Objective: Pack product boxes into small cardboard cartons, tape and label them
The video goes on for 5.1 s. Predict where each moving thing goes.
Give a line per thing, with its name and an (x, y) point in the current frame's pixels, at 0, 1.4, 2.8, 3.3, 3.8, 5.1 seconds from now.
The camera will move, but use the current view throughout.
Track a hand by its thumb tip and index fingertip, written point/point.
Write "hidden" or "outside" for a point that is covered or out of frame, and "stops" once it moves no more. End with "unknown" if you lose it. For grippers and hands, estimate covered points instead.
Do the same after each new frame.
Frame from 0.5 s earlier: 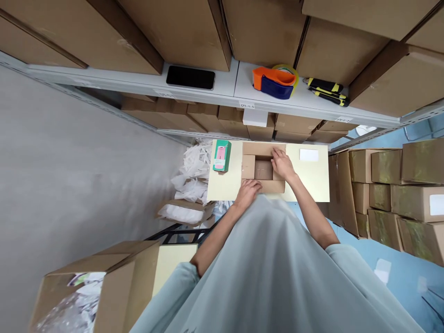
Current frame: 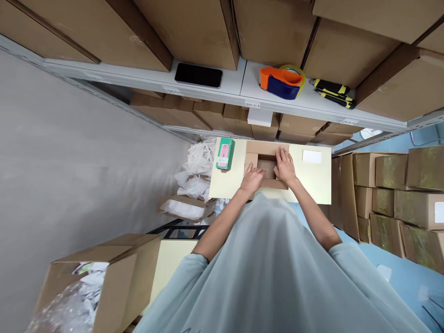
small brown cardboard carton: (267, 166) (265, 182) (133, 319) outside outside outside
left hand: (262, 177)/(267, 176) (245, 194)/(233, 186) outside outside outside outside
right hand: (276, 167)/(276, 151) (287, 190)/(289, 180) (99, 316)/(95, 304) outside outside outside

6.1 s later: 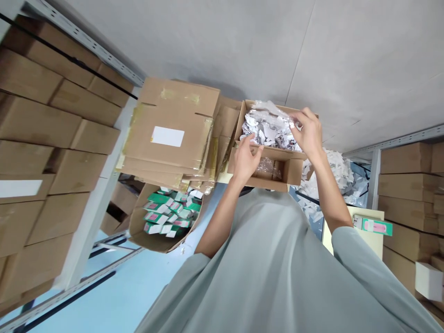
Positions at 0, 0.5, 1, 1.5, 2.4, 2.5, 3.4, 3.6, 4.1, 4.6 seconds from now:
small brown cardboard carton: (268, 169) (268, 169) (268, 169) (268, 169) (263, 176) (265, 183) (352, 263) (364, 275) (369, 277) (375, 282)
clear plastic wrap piece: (273, 113) (267, 146) (263, 167) (258, 171) (261, 175) (262, 181) (353, 261) (366, 274) (374, 276) (374, 276)
left hand: (263, 145)/(256, 133) (257, 154)/(233, 123) (263, 167)/(260, 160) (260, 174)/(262, 166) (244, 176)/(242, 162) (246, 178)/(248, 166) (344, 236)/(351, 230) (358, 247)/(364, 242) (363, 230)/(366, 220) (361, 224)/(363, 215)
right hand: (290, 119)/(285, 118) (296, 162)/(292, 162) (268, 182)/(262, 174) unknown

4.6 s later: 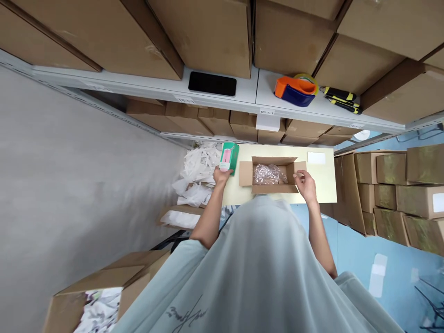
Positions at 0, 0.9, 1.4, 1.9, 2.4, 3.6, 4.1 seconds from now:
small brown cardboard carton: (273, 175) (272, 173) (272, 173) (274, 176) (230, 224) outside outside
green and pink product box: (229, 157) (276, 172) (274, 173) (273, 180) (225, 236) outside outside
left hand: (232, 170)/(224, 166) (259, 179)/(265, 166) (261, 178)/(265, 167) (254, 184)/(246, 172) unknown
right hand: (294, 174)/(296, 172) (291, 179)/(287, 166) (287, 177)/(281, 168) (294, 181)/(299, 174) (247, 219)/(248, 211) outside outside

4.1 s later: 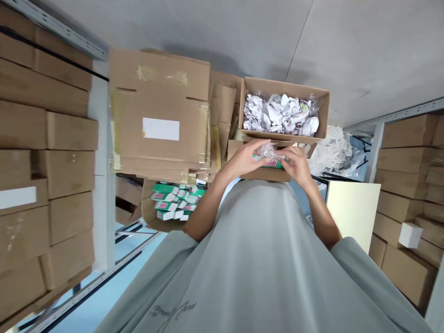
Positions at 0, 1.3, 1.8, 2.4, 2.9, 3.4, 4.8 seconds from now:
clear plastic wrap piece: (314, 104) (314, 104) (315, 110) (313, 110) (323, 114) (333, 98) (269, 155)
left hand: (268, 159)/(271, 142) (281, 128)/(283, 130) (279, 135)/(281, 135) (269, 134)/(272, 135) (269, 135)/(271, 133) (273, 130)/(275, 127) (255, 164)/(263, 162)
right hand: (279, 159)/(271, 154) (317, 110)/(316, 105) (307, 112)/(310, 114) (316, 106)/(317, 104) (326, 108)/(324, 106) (353, 106)/(344, 98) (283, 168)/(274, 165)

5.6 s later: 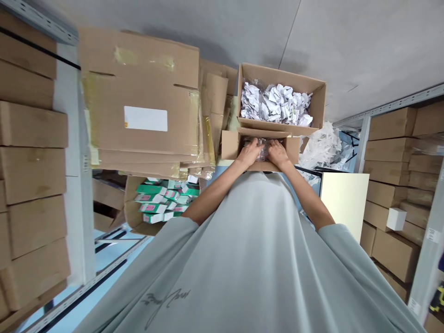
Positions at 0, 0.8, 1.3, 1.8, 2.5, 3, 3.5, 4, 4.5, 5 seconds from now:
small brown cardboard carton: (261, 150) (262, 151) (271, 157) (342, 205) (363, 233) (363, 233) (356, 228) (366, 234) (369, 237) (370, 237)
green and pink product box: hidden (262, 153) (270, 159) (338, 203) (357, 231) (357, 231) (357, 231) (357, 231) (357, 231) hidden
clear plastic wrap piece: (263, 150) (262, 148) (271, 155) (340, 201) (357, 229) (355, 227) (349, 223) (350, 222) (356, 228) hidden
left hand: (257, 152)/(264, 146) (237, 152)/(226, 135) (237, 152)/(243, 145) (327, 190)/(330, 179) (348, 219)/(362, 213) (348, 222)/(348, 221) (342, 215)/(348, 215) (344, 219)/(349, 218) (345, 226)/(353, 222) (352, 214)/(357, 212)
right hand: (267, 154)/(267, 148) (290, 151)/(295, 145) (299, 160)/(296, 167) (355, 225)/(343, 224) (354, 237)/(358, 238) (356, 242)/(352, 236) (346, 231)/(342, 228) (359, 244)/(355, 237) (353, 238)/(362, 237) (356, 240)/(352, 238)

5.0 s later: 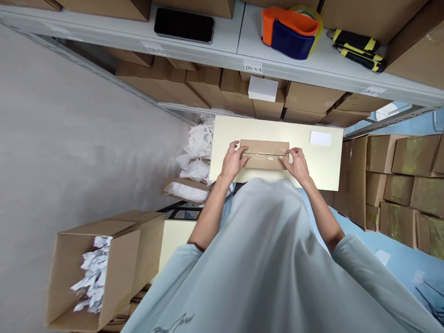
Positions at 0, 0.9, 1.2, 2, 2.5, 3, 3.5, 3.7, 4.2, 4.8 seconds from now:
small brown cardboard carton: (264, 154) (271, 154) (256, 163) stops
orange and blue tape dispenser: (291, 32) (291, 32) (291, 32) (280, 53) (259, 147) (255, 167) (264, 167) (266, 166) (285, 157) (274, 150)
left hand: (249, 156)/(248, 146) (253, 153)/(255, 146) (263, 107)/(269, 106) (266, 107)/(269, 100) (257, 168)/(257, 163) (241, 166)/(238, 153) (248, 166)/(247, 166) (250, 160)/(252, 163) (245, 150)/(244, 152) (246, 148)/(244, 150)
right hand: (282, 156)/(285, 153) (291, 156)/(289, 154) (290, 94)/(290, 91) (275, 72)/(281, 61) (253, 158)/(253, 153) (256, 182)/(260, 168) (267, 184)/(271, 169) (270, 182)/(276, 172) (289, 167)/(297, 163) (277, 157)/(287, 154)

